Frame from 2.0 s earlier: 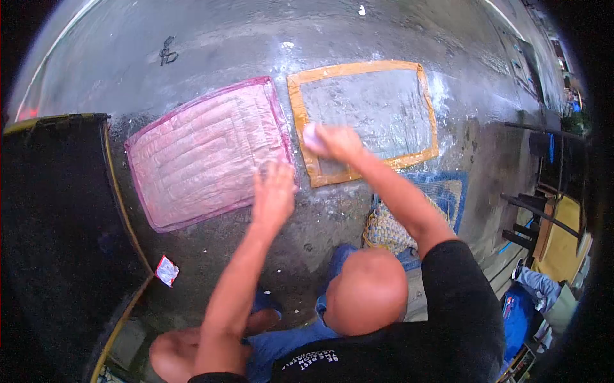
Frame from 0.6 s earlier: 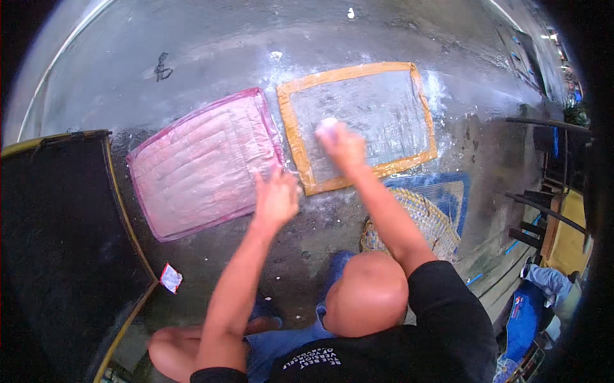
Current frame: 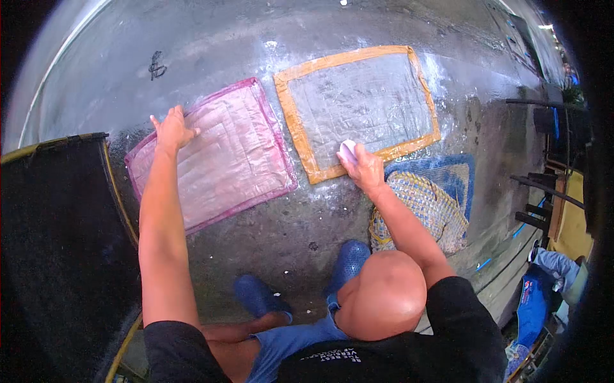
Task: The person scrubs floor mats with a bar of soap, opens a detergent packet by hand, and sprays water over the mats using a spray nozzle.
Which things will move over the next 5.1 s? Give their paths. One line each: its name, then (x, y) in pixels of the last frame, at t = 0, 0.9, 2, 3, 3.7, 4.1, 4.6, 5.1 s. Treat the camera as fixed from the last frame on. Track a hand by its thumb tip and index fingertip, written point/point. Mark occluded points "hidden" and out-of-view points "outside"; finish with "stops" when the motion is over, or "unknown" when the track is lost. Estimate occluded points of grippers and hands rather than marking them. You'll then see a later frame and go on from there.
pink-edged quilted floor mat: (216, 156) (158, 121) (217, 148) (199, 161) (204, 170) (203, 161) (200, 163) (201, 169)
white and lilac scrub brush: (349, 152) (349, 155) (349, 153) (349, 153) (236, 103) (253, 137) (253, 133) (202, 186)
left hand: (196, 132)/(180, 109) (131, 165)/(130, 147) (163, 186)/(163, 187) (252, 161)/(247, 152) (181, 207)/(167, 185) (189, 221)/(156, 194) (190, 217)/(156, 190) (178, 251)/(164, 240)
right hand: (340, 156)/(356, 152) (340, 157)/(356, 150) (341, 155)/(357, 151) (340, 155)/(356, 151) (231, 111)/(250, 99) (242, 148)/(256, 140) (245, 136)/(264, 131) (198, 192)/(209, 179)

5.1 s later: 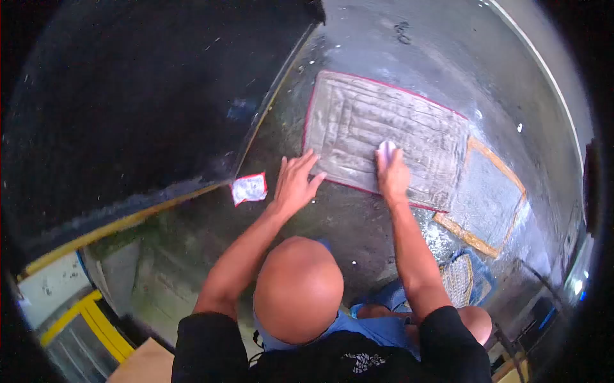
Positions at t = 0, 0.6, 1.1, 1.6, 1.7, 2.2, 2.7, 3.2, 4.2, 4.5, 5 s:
red Surf detergent packet: (249, 189) (259, 187) (402, 149) (441, 141) (436, 138) (442, 123) (469, 102) hidden hidden hidden (45, 309)
left hand: (322, 177)/(315, 156) (257, 195)/(258, 187) (308, 186)/(306, 157) (334, 166)/(341, 151) (379, 151)/(388, 126) (420, 117)/(420, 111) (474, 101)/(477, 97) unknown
right hand: (378, 153)/(392, 153) (331, 188)/(343, 170) (420, 157)/(422, 160) (454, 149)/(461, 142) (449, 155)/(457, 143) (463, 142)/(467, 127) (491, 106)/(492, 97) unknown

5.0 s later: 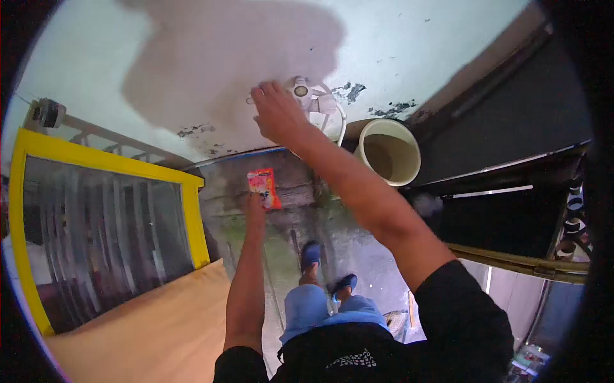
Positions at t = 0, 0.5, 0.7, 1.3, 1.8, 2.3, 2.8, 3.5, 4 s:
red Surf detergent packet: (264, 188) (269, 143) (333, 105) (325, 101) (337, 109) (407, 267) (435, 281) (428, 257) (410, 256)
white spray nozzle with hose: (254, 98) (285, 32) (394, 72) (407, 261) (408, 303) (414, 315) (431, 307) (427, 286) (410, 272)
left hand: (258, 191)/(263, 191) (275, 145)/(268, 135) (324, 111)/(323, 101) (323, 109)/(317, 92) (332, 113)/(325, 103) (412, 268)/(408, 264) (437, 283)/(434, 281) (427, 261)/(426, 259) (410, 257)/(411, 255)
right hand: (258, 114)/(256, 97) (285, 46)/(294, 33) (387, 72)/(394, 73) (408, 259)/(407, 260) (411, 298)/(407, 299) (418, 312)/(412, 314) (438, 307)/(433, 308) (434, 286)/(435, 285) (416, 272)/(416, 271)

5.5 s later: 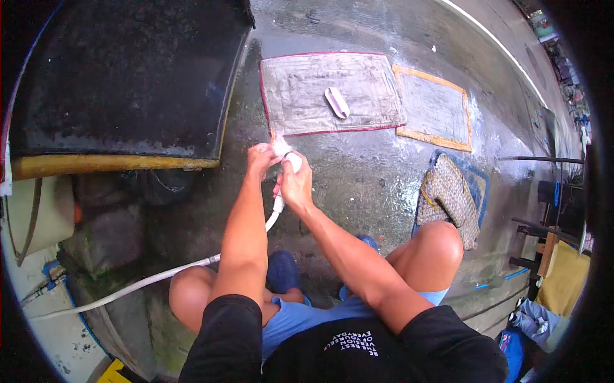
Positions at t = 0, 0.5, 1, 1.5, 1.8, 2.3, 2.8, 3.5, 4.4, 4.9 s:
red Surf detergent packet: (276, 144) (274, 141) (270, 137) (267, 132) (257, 131) (242, 106) (246, 112) (266, 118) (240, 120) (246, 110)
white spray nozzle with hose: (292, 163) (291, 163) (283, 165) (285, 167) (287, 169) (299, 172) (298, 175) (294, 168) (278, 158) (277, 158)
left hand: (274, 152)/(275, 147) (273, 139)/(273, 140) (266, 134)/(266, 134) (263, 137)/(259, 133) (258, 141)/(258, 140) (249, 119)/(235, 105) (265, 120)/(264, 111) (260, 114)/(264, 116) (251, 124)/(252, 123) (249, 113)/(249, 108)
right hand: (285, 160)/(290, 152) (284, 161)/(292, 151) (276, 164)/(287, 152) (276, 166)/(287, 153) (277, 168)/(287, 156) (290, 167)/(299, 157) (291, 170)/(299, 162) (285, 163)/(296, 152) (267, 158)/(278, 143) (266, 158)/(277, 139)

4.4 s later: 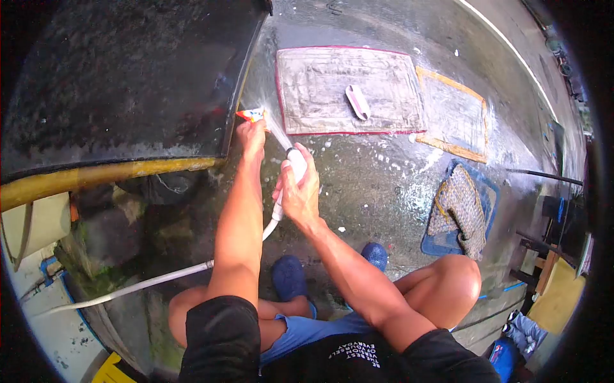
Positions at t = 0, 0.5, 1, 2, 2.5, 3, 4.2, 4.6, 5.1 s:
red Surf detergent packet: (252, 115) (260, 105) (264, 117) (268, 120) (267, 122) (280, 134) (297, 149) (287, 146) (287, 147)
white spray nozzle with hose: (296, 165) (296, 164) (291, 168) (292, 168) (291, 167) (293, 167) (303, 195) (346, 175) (343, 148)
left hand: (264, 120)/(265, 119) (263, 108)/(263, 102) (263, 116)/(260, 113) (262, 119)/(261, 117) (262, 122)/(261, 120) (283, 132)/(287, 131) (296, 149)/(298, 146) (278, 150)/(270, 139) (360, 162)/(335, 147)
right hand: (285, 164)/(296, 146) (284, 165)/(297, 143) (280, 170)/(291, 147) (281, 168)/(292, 148) (279, 167)/(291, 148) (279, 167)/(292, 149) (293, 192)/(305, 177) (340, 170)/(353, 162) (323, 154)/(361, 135)

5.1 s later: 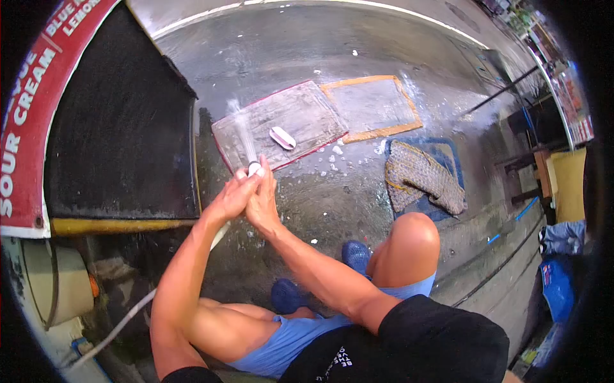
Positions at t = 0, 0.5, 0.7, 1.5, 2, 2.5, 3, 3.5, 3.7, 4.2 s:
white and lilac scrub brush: (282, 138) (282, 138) (282, 138) (282, 138) (282, 138) (272, 140) (334, 146) stops
red Surf detergent packet: (242, 194) (242, 195) (242, 195) (242, 195) (242, 195) (242, 195) (242, 195) (242, 193) (266, 163) (290, 110)
white spray nozzle with hose: (254, 170) (304, 163) (280, 150) (268, 159) (252, 162) (239, 170) (204, 169) (180, 186) (179, 186) (196, 191)
left hand: (260, 172)/(255, 173) (310, 168)/(300, 183) (276, 158)/(273, 178) (272, 166)/(273, 170) (262, 166)/(253, 176) (251, 172)/(242, 178) (206, 165)/(206, 189) (174, 184)/(184, 211) (173, 185)/(183, 212) (207, 188)/(191, 216)
right hand: (240, 178)/(266, 158) (328, 169)/(330, 164) (341, 161)/(337, 158) (338, 98)/(331, 103) (305, 128)/(306, 130) (271, 141)/(279, 142) (298, 158)/(305, 145) (249, 189)/(252, 184) (273, 162)/(275, 163) (287, 111)/(286, 102)

